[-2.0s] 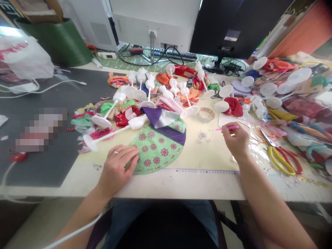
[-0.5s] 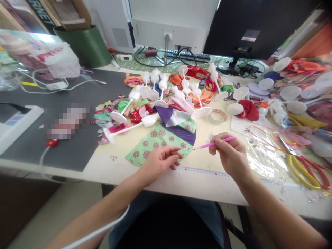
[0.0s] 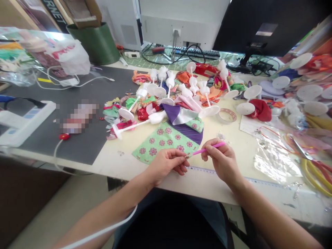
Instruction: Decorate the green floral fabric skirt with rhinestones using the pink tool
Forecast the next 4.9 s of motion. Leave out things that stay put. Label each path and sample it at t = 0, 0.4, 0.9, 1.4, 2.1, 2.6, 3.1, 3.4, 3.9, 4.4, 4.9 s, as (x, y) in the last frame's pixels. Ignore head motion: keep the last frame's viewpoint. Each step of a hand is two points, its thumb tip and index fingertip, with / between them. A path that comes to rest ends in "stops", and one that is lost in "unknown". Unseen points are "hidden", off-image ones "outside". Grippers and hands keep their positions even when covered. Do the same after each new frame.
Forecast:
pink rhinestone picker pen: (207, 149) (208, 149) (210, 151) (211, 153) (215, 154) (218, 153) (217, 153) (217, 154) (217, 153) (217, 154) (215, 158)
right hand: (207, 144)/(206, 149) (207, 146)/(206, 150) (206, 148)/(206, 152) (207, 151)/(206, 154) (211, 153)/(211, 155) (214, 151)/(213, 153) (213, 151)/(212, 154) (213, 152)/(212, 154) (213, 152)/(212, 153) (213, 152)/(213, 154) (211, 156)/(210, 158)

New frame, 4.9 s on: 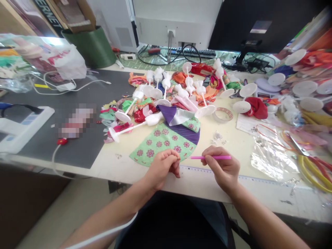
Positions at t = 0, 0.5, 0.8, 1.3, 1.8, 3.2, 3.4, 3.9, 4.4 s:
pink rhinestone picker pen: (210, 158) (211, 161) (210, 163) (214, 165) (212, 165) (210, 166) stops
left hand: (179, 158)/(179, 159) (179, 149)/(185, 149) (174, 147)/(185, 149) (182, 153)/(179, 156) (184, 155)/(182, 158) (184, 158)/(181, 159) stops
right hand: (206, 157)/(205, 159) (207, 161)/(205, 160) (205, 164)/(203, 162) (208, 165)/(208, 162) (206, 164)/(204, 162) (204, 166)/(203, 164) stops

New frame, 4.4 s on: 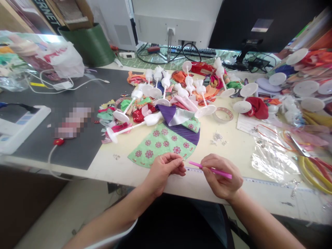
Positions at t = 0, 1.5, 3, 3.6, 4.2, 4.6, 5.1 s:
pink rhinestone picker pen: (210, 169) (199, 165) (187, 154) (186, 155) (188, 155) (184, 156) (187, 156)
left hand: (185, 159)/(182, 161) (156, 170)/(159, 169) (162, 167)/(166, 167) stops
right hand: (204, 169)/(203, 168) (195, 165)/(193, 165) (183, 153)/(183, 155) (181, 154)/(181, 156) (183, 154)/(184, 156) (180, 155)/(181, 157) (183, 155)/(183, 157)

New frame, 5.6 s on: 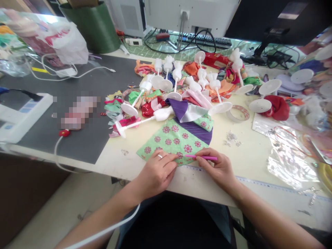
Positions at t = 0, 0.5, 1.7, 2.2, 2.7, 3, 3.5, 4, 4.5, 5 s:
pink rhinestone picker pen: (201, 158) (206, 156) (211, 162) (206, 164) (207, 164) (206, 164) (205, 163) (205, 162) (204, 166) (208, 166)
left hand: (174, 167)/(178, 168) (175, 167)/(179, 166) (189, 161)/(190, 160) (199, 164)/(201, 169) (202, 164)/(205, 164) (201, 164)/(203, 165) (200, 162)/(204, 167) (202, 165)/(200, 166) (197, 167)/(197, 171) (174, 135)/(172, 137)
right hand: (197, 157)/(196, 157) (201, 155)/(200, 156) (205, 163)/(200, 160) (201, 167)/(195, 162) (203, 165)/(198, 165) (202, 165)/(197, 163) (202, 164)/(196, 161) (203, 165)/(198, 166) (200, 166)/(197, 168) (203, 166)/(201, 169)

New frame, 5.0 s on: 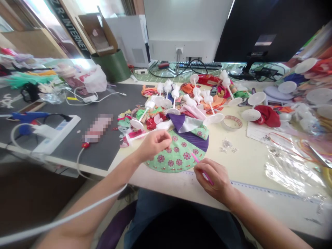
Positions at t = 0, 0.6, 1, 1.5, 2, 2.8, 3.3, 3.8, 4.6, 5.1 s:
pink rhinestone picker pen: (202, 169) (212, 158) (212, 166) (197, 163) (193, 167) (191, 168) (199, 173) (197, 178) (197, 176) (200, 174)
left hand: (171, 142)/(170, 144) (143, 130)/(139, 135) unknown
right hand: (198, 169)/(195, 171) (206, 161)/(206, 162) (204, 168)/(204, 170) (192, 164)/(190, 167) (190, 168)/(184, 166) (190, 169)/(181, 164) (198, 174)/(188, 167) (196, 180)/(188, 175) (195, 177)/(188, 172) (198, 176)/(191, 171)

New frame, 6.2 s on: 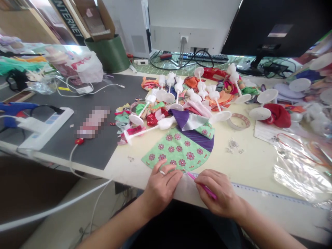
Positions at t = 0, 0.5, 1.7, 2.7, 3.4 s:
pink rhinestone picker pen: (202, 185) (200, 185) (208, 185) (205, 193) (205, 194)
left hand: (176, 178)/(186, 175) (177, 176)/(187, 173) (177, 173)/(185, 168) (181, 166)/(181, 157) (182, 168)/(181, 158)
right hand: (200, 184)/(195, 185) (200, 184)/(195, 185) (204, 183)/(201, 184) (206, 196)/(199, 196) (206, 196)/(199, 196)

